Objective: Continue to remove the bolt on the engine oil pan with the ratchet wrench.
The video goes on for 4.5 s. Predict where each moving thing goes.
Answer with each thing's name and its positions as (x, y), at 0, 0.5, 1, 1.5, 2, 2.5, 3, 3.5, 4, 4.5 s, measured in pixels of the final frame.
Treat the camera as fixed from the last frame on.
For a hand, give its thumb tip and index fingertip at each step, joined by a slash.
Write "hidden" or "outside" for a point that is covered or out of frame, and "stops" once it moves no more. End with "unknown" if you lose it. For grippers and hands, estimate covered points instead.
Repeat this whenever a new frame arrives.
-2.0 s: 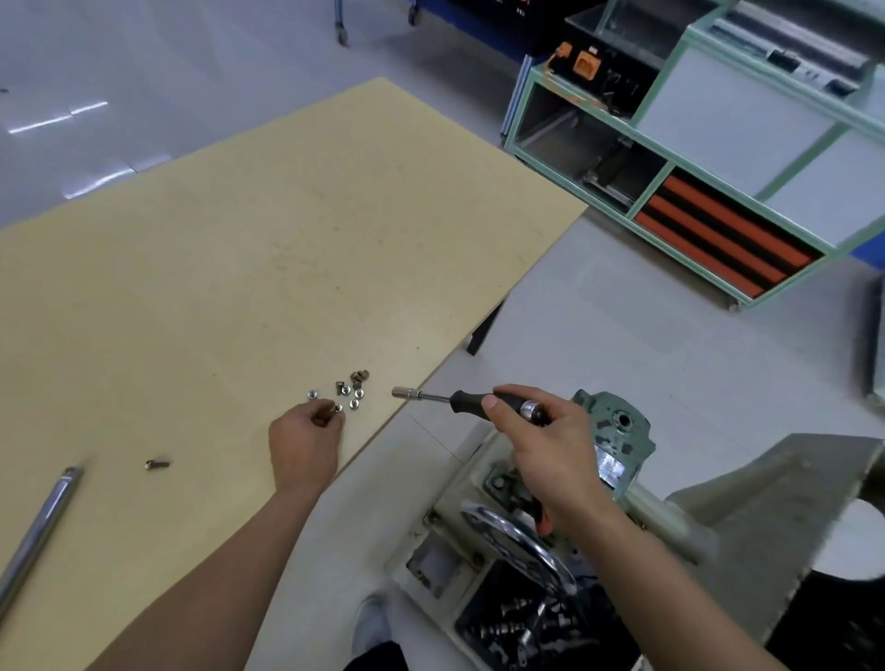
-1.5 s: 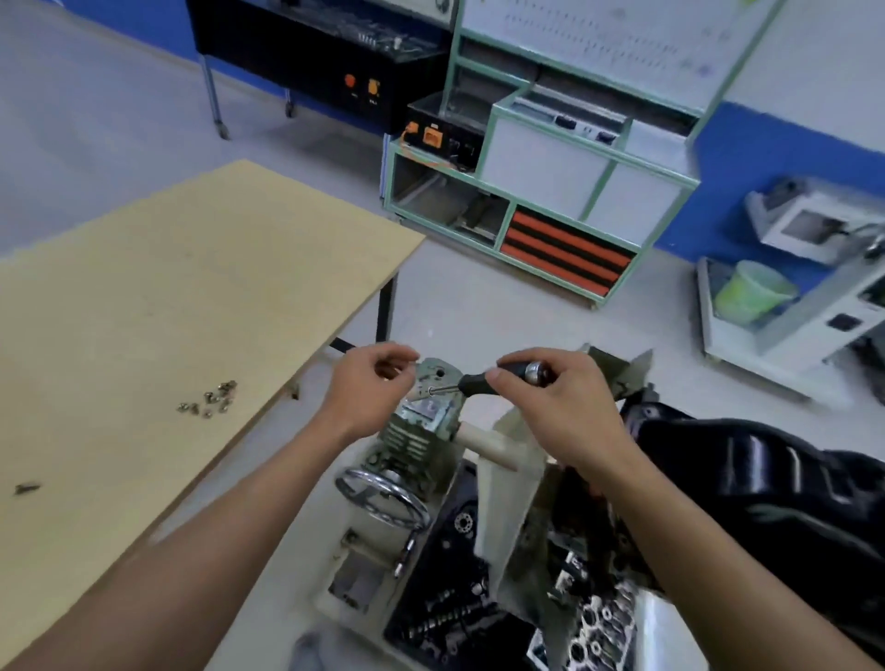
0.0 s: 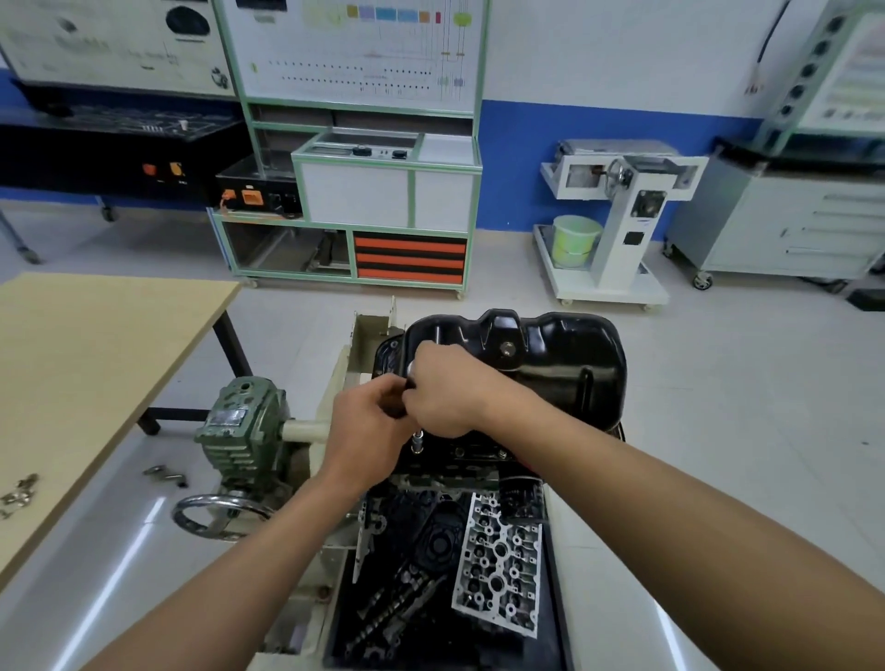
ratchet wrench with red handle and black socket extension: (415, 382) (448, 391) (425, 386) (440, 389) (446, 376) (450, 380) (445, 370) (454, 360) (431, 384) (446, 371)
left hand: (418, 416)/(426, 399) (439, 384)/(471, 373) (450, 351)/(460, 313) (439, 338)/(465, 366) (460, 355)/(452, 412) (440, 337)/(444, 389) (433, 343)/(442, 392) (452, 340)/(451, 395) (431, 331)/(429, 389) (439, 353)/(452, 406)
right hand: (415, 393)/(422, 393) (478, 423)/(461, 424) (468, 342)/(430, 351) (454, 440)/(455, 434) (481, 328)/(478, 337) (468, 451)/(506, 452) (490, 383)/(503, 380) (494, 330)/(486, 326) (429, 478)/(472, 470) (499, 331)/(491, 326)

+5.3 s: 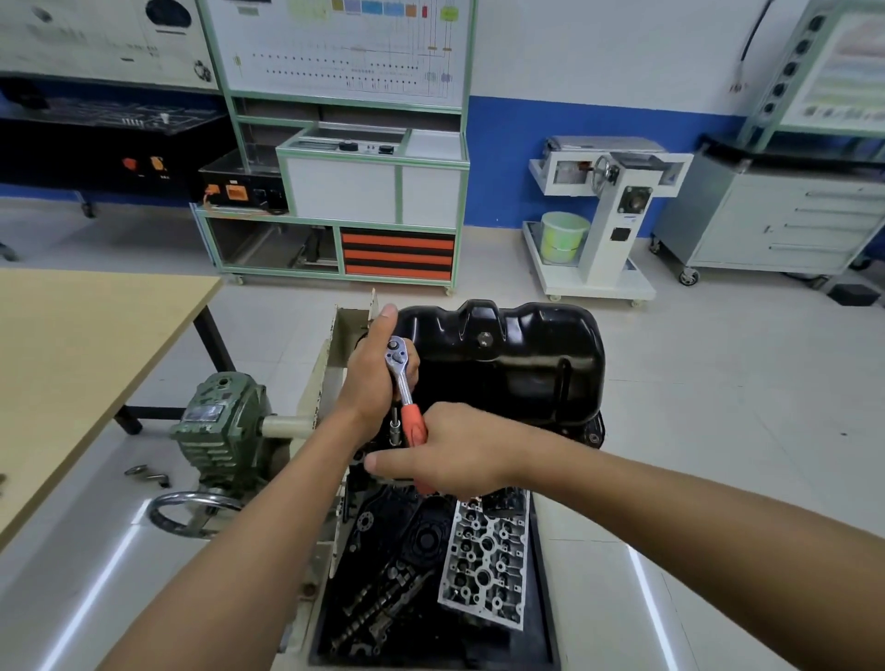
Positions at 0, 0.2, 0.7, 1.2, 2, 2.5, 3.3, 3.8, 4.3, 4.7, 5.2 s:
ratchet wrench with red handle and black socket extension: (401, 375) (407, 376) (418, 363) (408, 358) (408, 352) (422, 373) (418, 355) (436, 364) (437, 374) (421, 340) (420, 358)
left hand: (397, 308)/(395, 371) (406, 320)/(408, 380) (424, 337)/(422, 399) (393, 298)/(406, 368) (421, 318)/(415, 389) (403, 307)/(422, 370) (430, 310)/(421, 387) (412, 303)/(417, 358) (465, 339)/(443, 408) (406, 298)/(424, 363) (407, 307)/(417, 368)
right hand: (365, 458)/(432, 489) (413, 469)/(467, 462) (451, 317)/(446, 318) (390, 396)/(466, 423) (455, 336)/(419, 293) (415, 410)/(481, 415) (448, 326)/(422, 325) (441, 402)/(483, 416) (449, 335)/(422, 340) (450, 334)/(461, 336) (437, 391)/(471, 392)

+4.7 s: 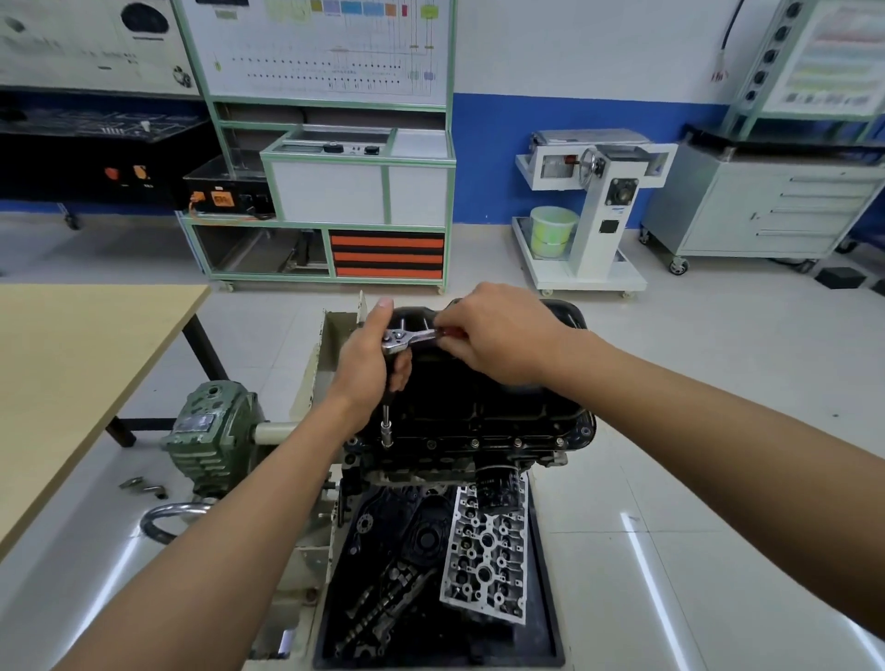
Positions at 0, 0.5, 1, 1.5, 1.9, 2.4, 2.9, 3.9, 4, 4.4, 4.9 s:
ratchet wrench with red handle and black socket extension: (407, 340) (406, 359) (402, 367) (402, 370) (408, 377) (406, 361) (422, 371) (413, 351) (417, 364) (409, 350) (410, 360)
left hand: (390, 299)/(410, 364) (391, 308)/(404, 369) (412, 322)/(410, 390) (381, 310)/(400, 362) (411, 315)/(422, 407) (365, 301)/(406, 368) (414, 311)/(435, 403) (403, 297)/(425, 378) (415, 304)/(428, 399) (389, 295)/(418, 375) (373, 302)/(401, 361)
right hand: (435, 333)/(447, 335) (423, 392)/(457, 391) (421, 329)/(404, 337) (396, 403)/(454, 412) (425, 327)/(412, 336) (418, 379)/(463, 388) (435, 324)/(424, 328) (433, 354)/(457, 355) (440, 335)/(438, 339) (435, 331)/(437, 339) (422, 380)/(470, 391)

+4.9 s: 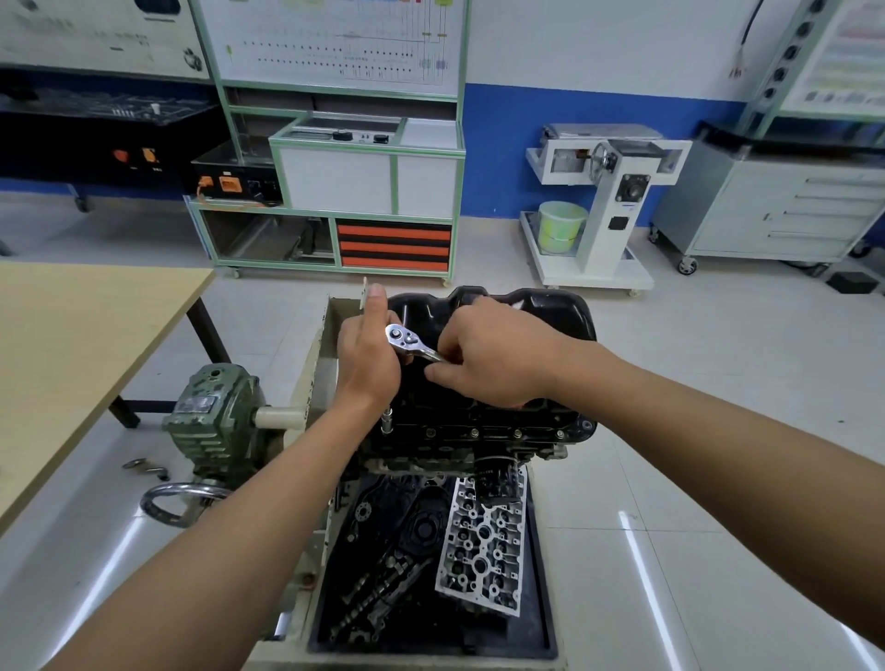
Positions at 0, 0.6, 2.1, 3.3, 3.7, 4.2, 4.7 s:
left hand: (375, 286)/(402, 346) (406, 279)/(424, 367) (398, 277)/(404, 347) (411, 295)/(406, 363) (396, 280)/(407, 349) (411, 319)/(399, 377) (413, 307)/(400, 370)
right hand: (423, 365)/(470, 377) (428, 314)/(418, 317) (437, 335)/(448, 337) (451, 327)/(430, 318) (411, 383)/(440, 392) (447, 335)/(425, 330) (439, 320)/(430, 318)

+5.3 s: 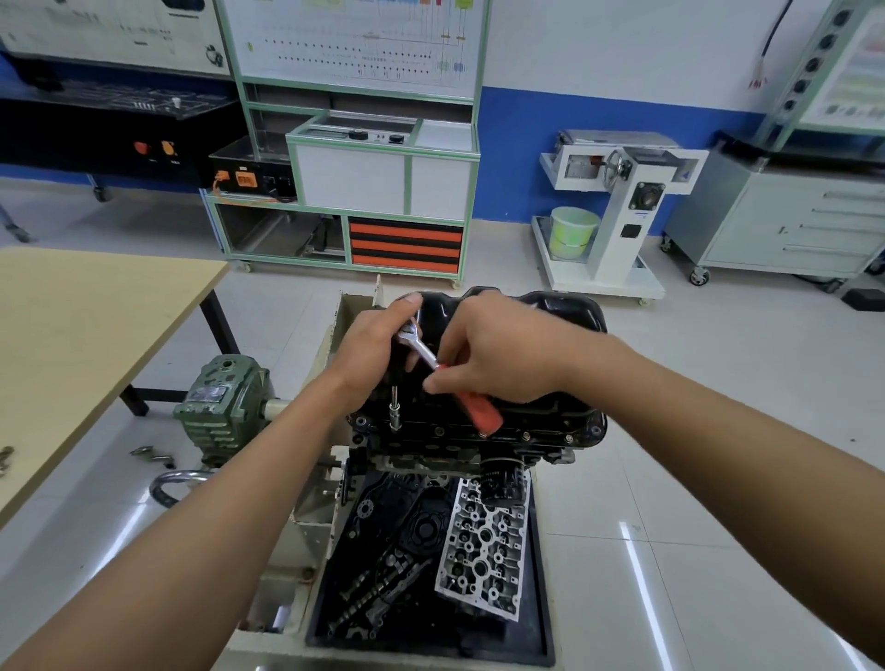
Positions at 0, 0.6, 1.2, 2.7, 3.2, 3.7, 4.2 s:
ratchet wrench with red handle and black socket extension: (419, 347) (424, 331) (418, 353) (423, 362) (431, 332) (438, 344) (428, 327)
left hand: (421, 294)/(417, 354) (432, 296)/(419, 363) (416, 288)/(416, 350) (453, 330)/(441, 388) (424, 301)/(424, 360) (445, 306)/(432, 368) (426, 287)/(424, 359)
right hand: (422, 379)/(459, 389) (453, 322)/(439, 313) (420, 392)/(453, 402) (467, 327)/(456, 333) (456, 355)/(475, 356) (464, 369)/(489, 374) (462, 326)/(458, 325)

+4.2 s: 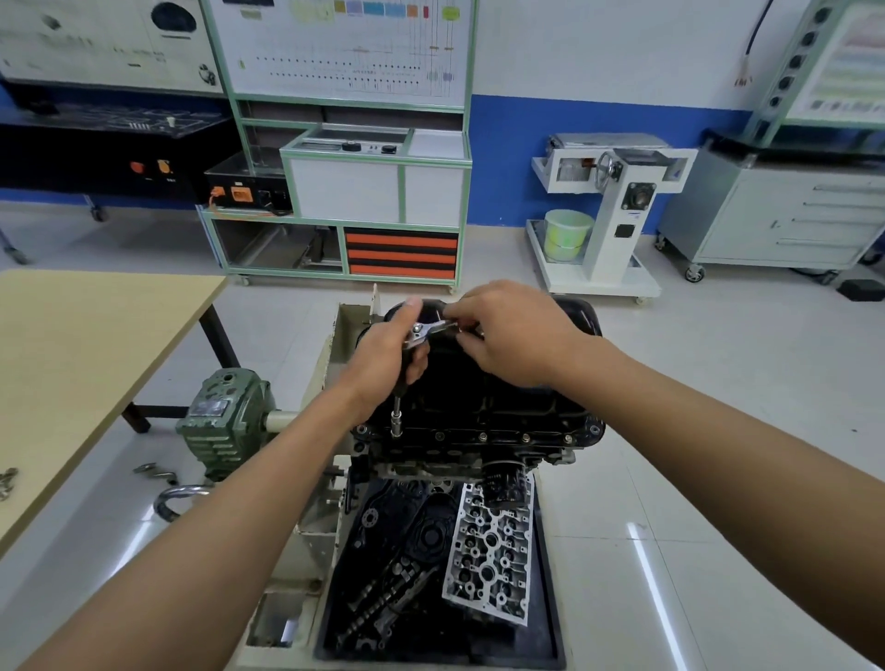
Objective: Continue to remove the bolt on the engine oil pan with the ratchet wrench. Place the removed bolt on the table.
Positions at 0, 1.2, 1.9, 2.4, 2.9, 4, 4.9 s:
ratchet wrench with red handle and black socket extension: (423, 333) (407, 348) (420, 351) (414, 335) (219, 301) (17, 388) (169, 293)
small silver bolt: hidden hidden (395, 436) (378, 422) (134, 426) outside outside
left hand: (420, 295)/(420, 365) (395, 327)/(403, 348) (408, 432)/(389, 428) (393, 421)/(391, 431) (171, 426)/(170, 424) outside (156, 324)/(160, 297)
right hand: (457, 332)/(453, 330) (432, 355)/(403, 318) (404, 349)/(448, 352) (402, 321)/(445, 332) (212, 286)/(263, 306) (17, 385)/(40, 385) (150, 289)/(197, 306)

